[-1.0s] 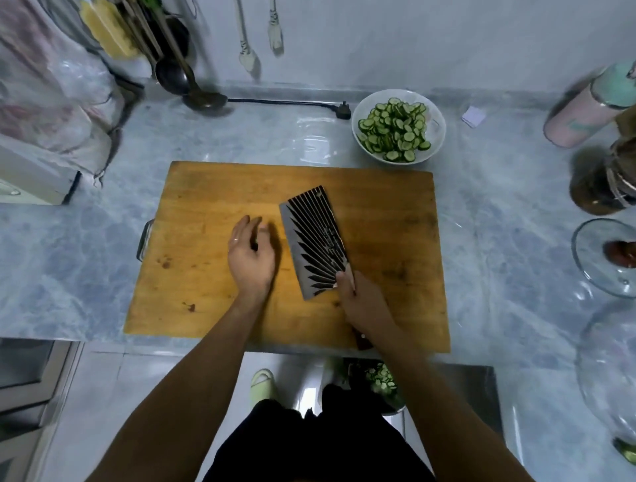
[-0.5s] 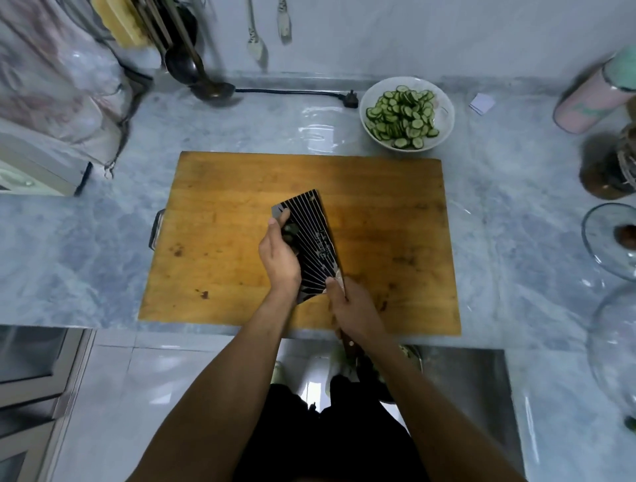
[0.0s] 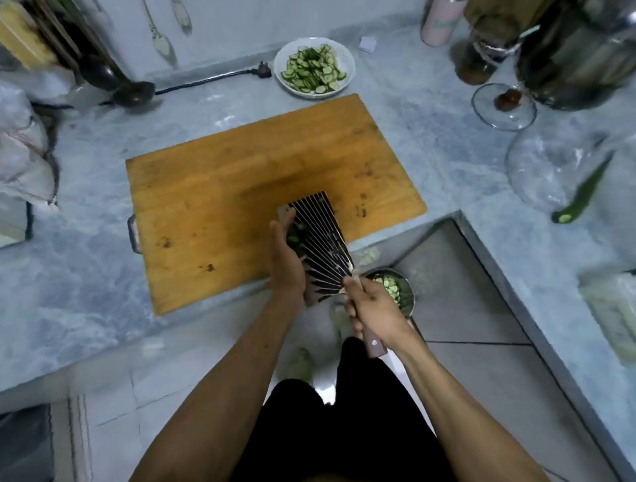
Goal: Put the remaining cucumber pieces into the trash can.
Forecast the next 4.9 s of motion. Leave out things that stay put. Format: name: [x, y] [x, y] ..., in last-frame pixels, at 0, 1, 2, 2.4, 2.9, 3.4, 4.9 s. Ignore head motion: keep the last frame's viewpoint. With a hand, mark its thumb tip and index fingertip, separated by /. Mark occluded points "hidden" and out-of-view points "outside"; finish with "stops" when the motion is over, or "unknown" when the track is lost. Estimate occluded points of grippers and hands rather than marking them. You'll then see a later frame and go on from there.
black striped cleaver with wooden handle: [323, 253] [429, 329] [412, 307] [417, 313] [441, 326] [406, 236] [361, 149]
dark green cucumber scraps: [295, 237] [418, 311] hidden hidden hidden hidden hidden
left hand: [273, 223]/[294, 210] [416, 309]/[417, 301] [376, 310]/[378, 290] [371, 319]/[372, 310] [360, 339]/[372, 332] [336, 265]/[349, 261] [322, 171]/[327, 170]
right hand: [343, 274]/[346, 292] [432, 345]/[429, 357] [418, 317]/[417, 329] [425, 327]/[423, 341] [454, 359]/[453, 380] [423, 267]/[420, 297] [378, 169]/[384, 175]

